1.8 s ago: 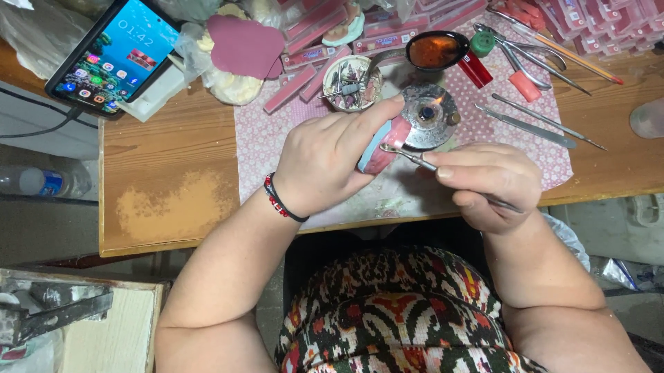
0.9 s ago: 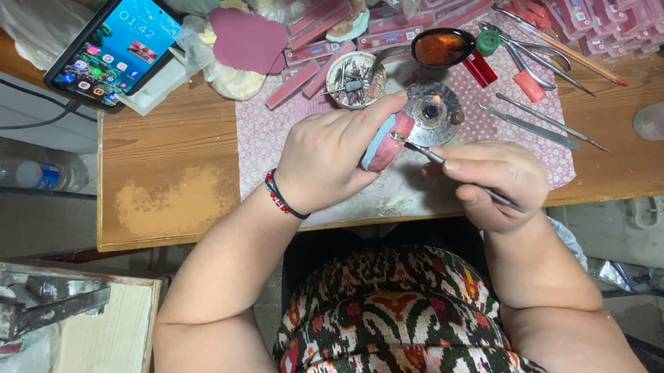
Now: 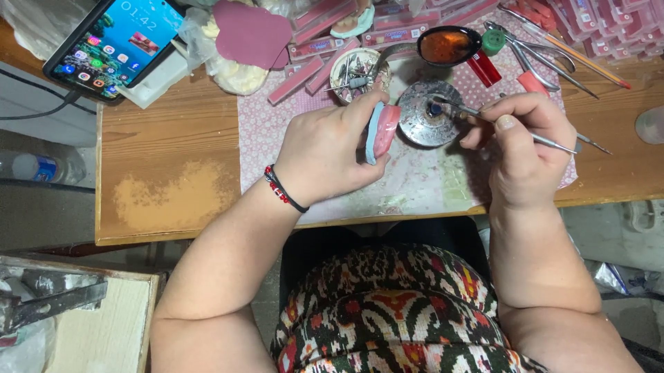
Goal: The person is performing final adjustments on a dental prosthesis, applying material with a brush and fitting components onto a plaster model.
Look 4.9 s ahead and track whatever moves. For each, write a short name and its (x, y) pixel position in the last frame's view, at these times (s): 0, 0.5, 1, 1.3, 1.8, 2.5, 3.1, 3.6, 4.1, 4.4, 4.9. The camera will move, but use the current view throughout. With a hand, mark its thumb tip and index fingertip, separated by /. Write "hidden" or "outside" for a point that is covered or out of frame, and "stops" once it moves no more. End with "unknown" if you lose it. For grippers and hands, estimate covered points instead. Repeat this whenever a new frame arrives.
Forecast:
blue plaster dental model with pink wax rim: (383, 132) (383, 133) (384, 138) (385, 139) (386, 139) (385, 141) (385, 140) (380, 125) (365, 114) (370, 119) (376, 126)
metal wax spatula: (503, 123) (504, 127) (460, 170) (461, 168) (464, 164) (464, 166) (473, 167) (518, 97) (530, 112) (500, 126) (448, 154)
left hand: (380, 154)/(382, 97) (379, 155)/(381, 101) (382, 157)/(388, 102) (382, 155)/(386, 108) (382, 159)/(388, 111) (383, 164)/(388, 115) (388, 170)/(391, 115) (389, 159)/(399, 92) (385, 155)/(378, 70) (390, 162)/(385, 76) (394, 164)/(383, 89)
right hand: (498, 115)/(488, 115) (498, 118)/(488, 118) (456, 178)/(440, 167) (459, 176)/(442, 164) (461, 172)/(445, 160) (463, 179)/(449, 160) (460, 174)/(452, 161) (506, 101)/(510, 81) (518, 126)/(512, 106) (469, 146)/(472, 133) (417, 194)/(423, 179)

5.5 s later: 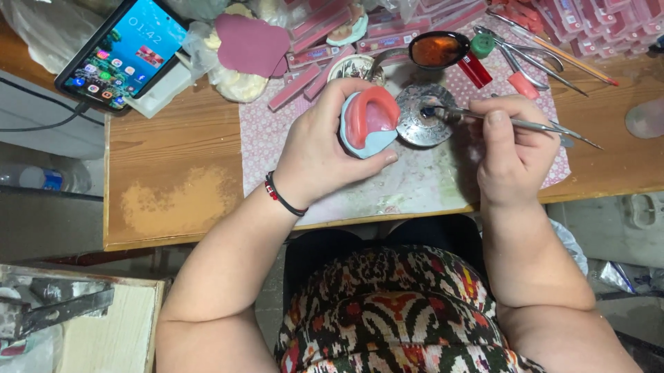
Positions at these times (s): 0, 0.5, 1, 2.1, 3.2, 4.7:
blue plaster dental model with pink wax rim: (370, 121) (373, 122) (373, 121) (372, 122) (372, 118) (382, 148)
metal wax spatula: (496, 119) (494, 118) (490, 121) (453, 167) (503, 108) (535, 106)
left hand: (394, 156)/(370, 89) (394, 156)/(371, 91) (395, 157)/(370, 93) (395, 156)/(369, 92) (396, 157)/(371, 87) (392, 195)/(403, 114)
right hand: (497, 110)/(476, 108) (500, 111)/(483, 109) (500, 116)/(483, 111) (462, 175)/(443, 158) (501, 110)/(492, 94) (547, 106)/(533, 97)

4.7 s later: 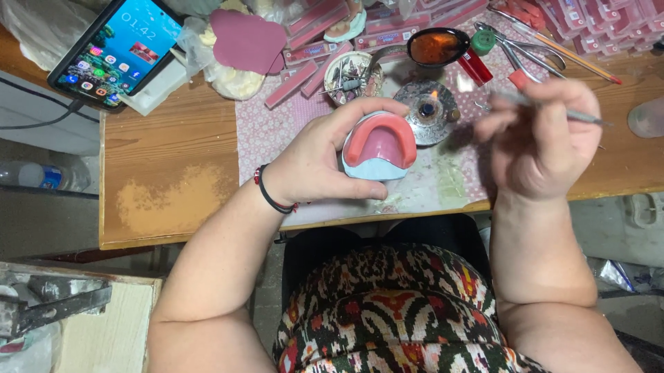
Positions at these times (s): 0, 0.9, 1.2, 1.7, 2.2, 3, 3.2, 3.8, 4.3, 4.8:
blue plaster dental model with pink wax rim: (379, 146) (363, 114) (351, 103) (295, 137) (177, 215) (158, 184) (145, 194) (150, 191) (148, 193) (157, 188)
metal wax spatula: (534, 104) (530, 85) (502, 126) (490, 129) (412, 163) hidden hidden hidden hidden hidden
left hand: (389, 194)/(400, 111) (381, 151)/(371, 72) (370, 140)/(353, 59) (277, 206)/(278, 92) (153, 230)/(171, 185) (165, 200)/(158, 167) (113, 219)/(134, 199) (130, 211)/(149, 207) (167, 208)/(130, 164) (170, 211)/(168, 161)
right hand: (547, 104)/(533, 95) (519, 138)/(534, 82) (496, 126)/(485, 116) (502, 117)/(497, 109) (349, 212)/(332, 210) (207, 164)/(181, 168) (203, 176)/(164, 183) (210, 181)/(169, 188) (214, 157)/(158, 146) (218, 148)/(175, 139)

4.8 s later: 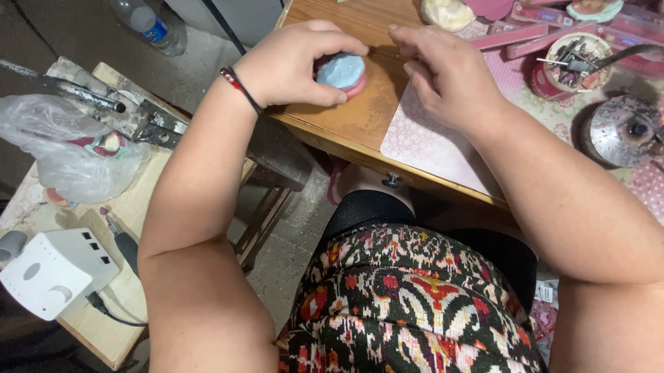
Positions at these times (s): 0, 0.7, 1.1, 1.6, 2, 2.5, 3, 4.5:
blue plaster dental model with pink wax rim: (341, 74) (374, 103) (383, 78) (381, 69) (383, 64) (393, 63) (396, 65) (391, 59)
left hand: (339, 100)/(366, 53) (362, 127)/(407, 81) (371, 90)/(405, 69) (365, 64)/(392, 40) (375, 81)/(397, 34) (384, 79)/(379, 47) (390, 73)/(386, 44) (383, 65)/(360, 22)
right hand: (416, 64)/(393, 33) (393, 96)/(396, 56) (393, 93)/(404, 41) (399, 91)/(404, 42) (403, 84)/(410, 45) (412, 75)/(419, 38) (407, 86)/(434, 38) (401, 92)/(398, 65)

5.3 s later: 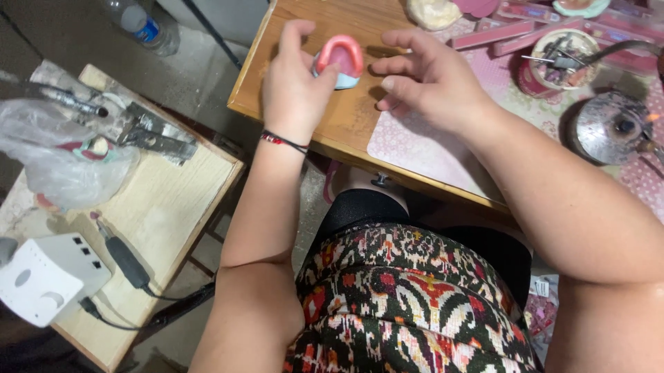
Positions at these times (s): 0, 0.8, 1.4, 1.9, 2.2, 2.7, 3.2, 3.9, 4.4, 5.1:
green burner cap: hidden outside outside outside outside (655, 121) outside stops
round metal spirit burner: (611, 128) (611, 128) (611, 128) (611, 128) (611, 128) (611, 128) (614, 129) (630, 106) stops
left hand: (331, 67)/(311, 31) (495, 55)/(508, 24) (626, 55)/(656, 34) (615, 43)/(642, 23) (630, 39)/(646, 23) (616, 43)/(641, 28) (620, 40)/(637, 28) (620, 44)/(635, 35) (646, 157)/(623, 141) (569, 160)/(606, 122)
right hand: (388, 85)/(384, 40) outside/(662, 167) outside (645, 138)/outside outside (628, 132)/(657, 123) (583, 168)/outside (620, 156)/outside (652, 156)/outside (647, 131)/outside

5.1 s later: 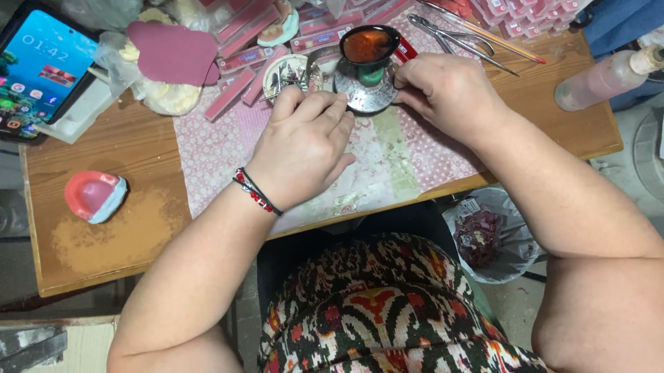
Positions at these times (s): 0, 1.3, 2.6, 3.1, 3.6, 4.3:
left hand: (352, 156)/(349, 116) (347, 153)/(343, 114) (352, 159)/(336, 132) (349, 142)/(319, 147) (350, 143)/(326, 149) (367, 156)/(345, 157)
right hand: (394, 94)/(405, 84) (447, 32)/(457, 26) (390, 97)/(400, 94) unknown

